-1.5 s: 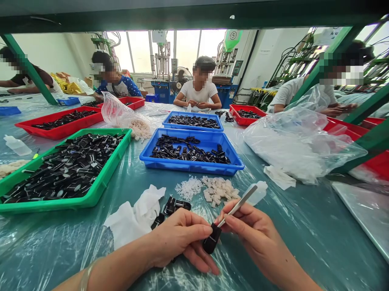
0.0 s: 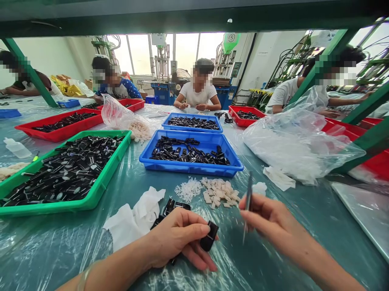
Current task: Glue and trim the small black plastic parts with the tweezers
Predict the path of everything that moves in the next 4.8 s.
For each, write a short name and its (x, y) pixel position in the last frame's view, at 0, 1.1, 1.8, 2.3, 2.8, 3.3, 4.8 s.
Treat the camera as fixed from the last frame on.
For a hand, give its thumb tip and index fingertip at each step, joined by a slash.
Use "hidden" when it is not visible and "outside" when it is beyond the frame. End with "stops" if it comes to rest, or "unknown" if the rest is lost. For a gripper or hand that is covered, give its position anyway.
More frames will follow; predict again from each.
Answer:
metal tweezers: (247, 206) hidden (233, 247) stops
small black plastic part: (209, 236) (212, 237) (215, 238) (216, 240) (215, 239) (217, 239) (210, 230)
left hand: (213, 226)/(220, 240) (216, 237)/(218, 242) (224, 245)/(226, 244) (225, 246)/(225, 249) (224, 246)/(227, 247) (223, 246)/(226, 249) (214, 228)/(221, 236)
right hand: (240, 213)/(242, 216) (221, 235)/(209, 231) (228, 230)/(227, 233) (226, 234)/(224, 239) (226, 237)/(222, 242) (223, 240)/(218, 246) (242, 197)/(241, 186)

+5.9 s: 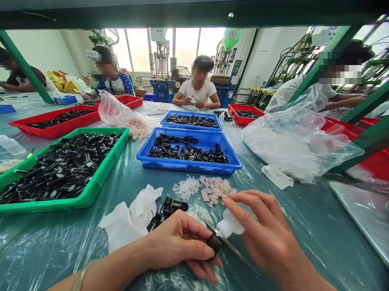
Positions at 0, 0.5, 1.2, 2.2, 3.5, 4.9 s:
small black plastic part: (213, 244) (214, 247) (214, 247) (214, 249) (216, 255) (216, 256)
translucent glue bottle: (231, 223) (231, 226) (230, 228) (233, 230) (236, 235) (232, 231)
left hand: (219, 253)/(223, 261) (219, 257)/(224, 261) (216, 256)/(223, 261) (218, 258)/(223, 263) (219, 265)/(222, 273) (220, 264)/(224, 271)
right hand: (247, 213)/(221, 201) (245, 217)/(222, 205) (246, 216)/(223, 206) (246, 218)/(223, 210) (249, 231)/(223, 217) (247, 216)/(222, 212)

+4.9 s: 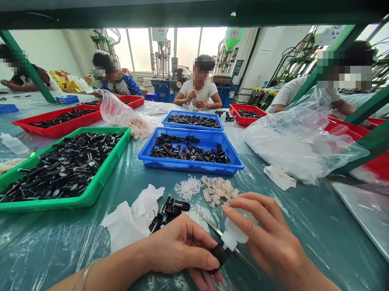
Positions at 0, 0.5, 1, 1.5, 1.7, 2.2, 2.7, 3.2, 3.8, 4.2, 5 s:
small black plastic part: (219, 256) (219, 256) (219, 255) (215, 242) (211, 233) (211, 235) (212, 241) (213, 241) (210, 229) (213, 234) (211, 229)
translucent glue bottle: (235, 231) (237, 232) (237, 228) (253, 193) (254, 192) (260, 190) stops
small beige insert: hidden hidden hidden hidden hidden hidden hidden hidden (224, 210) (220, 222) (214, 220)
left hand: (223, 264)/(227, 272) (223, 267)/(228, 275) (221, 263)/(227, 273) (220, 254)/(223, 255) (217, 244)/(221, 244) (217, 249)/(219, 241) (219, 254)/(223, 244) (219, 256)/(224, 248) (218, 242)/(221, 242) (220, 249)/(226, 247) (217, 242)/(221, 245)
right hand: (251, 216)/(225, 213) (250, 218)/(224, 214) (250, 216)/(227, 208) (240, 194)/(243, 187) (243, 191)/(246, 188) (249, 189)/(257, 179) (233, 202)/(227, 205) (233, 201)/(233, 210) (227, 210)/(223, 210) (224, 219)/(217, 218) (220, 230)/(208, 220)

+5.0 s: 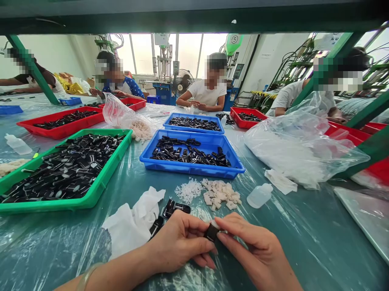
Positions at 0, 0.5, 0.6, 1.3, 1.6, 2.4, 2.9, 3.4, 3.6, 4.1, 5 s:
small black plastic part: (211, 233) (213, 234) (212, 234) (210, 236) (210, 238) (203, 218) (199, 215) (210, 231) (208, 229) (211, 234) (212, 238)
left hand: (218, 246)/(222, 249) (218, 248)/(223, 248) (218, 247)/(222, 249) (217, 250)/(218, 255) (217, 252)/(219, 257) (205, 207)/(213, 219) (195, 195)/(210, 216) (218, 244)/(217, 249) (216, 239)/(215, 247) (219, 243)/(219, 248) (218, 247)/(219, 254)
right hand: (221, 234)/(209, 224) (220, 231)/(212, 222) (220, 233)/(212, 223) (217, 234)/(206, 229) (217, 235)/(206, 233) (217, 209)/(207, 208) (199, 198)/(198, 202) (194, 194)/(196, 192) (200, 193)/(200, 198) (219, 222)/(220, 222) (219, 238)/(213, 234)

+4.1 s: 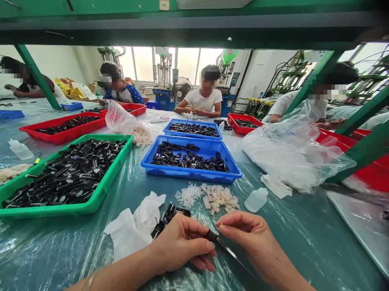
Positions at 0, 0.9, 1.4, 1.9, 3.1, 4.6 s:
metal tweezers: (230, 252) (230, 252) (230, 252) (230, 252) (230, 252) (222, 245)
left hand: (218, 245)/(218, 251) (217, 250)/(219, 257) (217, 250)/(217, 259) (218, 248)/(216, 258) (135, 156)/(135, 155) (209, 220)/(205, 231)
right hand: (218, 225)/(219, 226) (219, 241)/(213, 237) (217, 238)/(211, 240) (216, 237)/(209, 240) (190, 265)/(178, 260) (225, 248)/(223, 238)

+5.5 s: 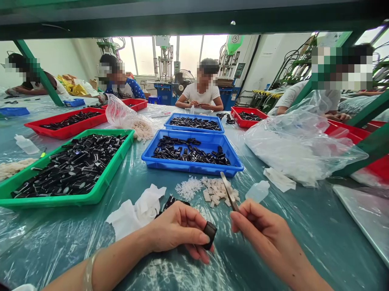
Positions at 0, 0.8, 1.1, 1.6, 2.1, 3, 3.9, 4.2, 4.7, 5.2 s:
metal tweezers: (233, 202) (234, 209) (247, 210) (269, 217) (265, 225) (271, 234) (280, 218) (263, 221) (257, 209) (244, 211)
small black plastic part: (209, 235) (210, 239) (210, 241) (211, 246) (211, 250) (210, 252) (210, 249) (211, 244) (212, 240) (214, 241)
left hand: (211, 239)/(211, 238) (214, 243)/(214, 242) (214, 245)/(214, 242) (212, 252)/(215, 251) (211, 255)/(216, 256) (209, 253)/(216, 256) (213, 252)/(216, 252) (213, 248)/(216, 245) (214, 257)/(219, 243) (215, 261)/(219, 244)
right hand: (231, 212)/(240, 229) (222, 214)/(230, 213) (229, 209)/(235, 203) (235, 219)/(231, 216) (230, 229)/(226, 223) (229, 235)/(224, 230) (242, 214)/(237, 210) (232, 220)/(226, 215) (237, 209)/(231, 207) (225, 215)/(224, 213)

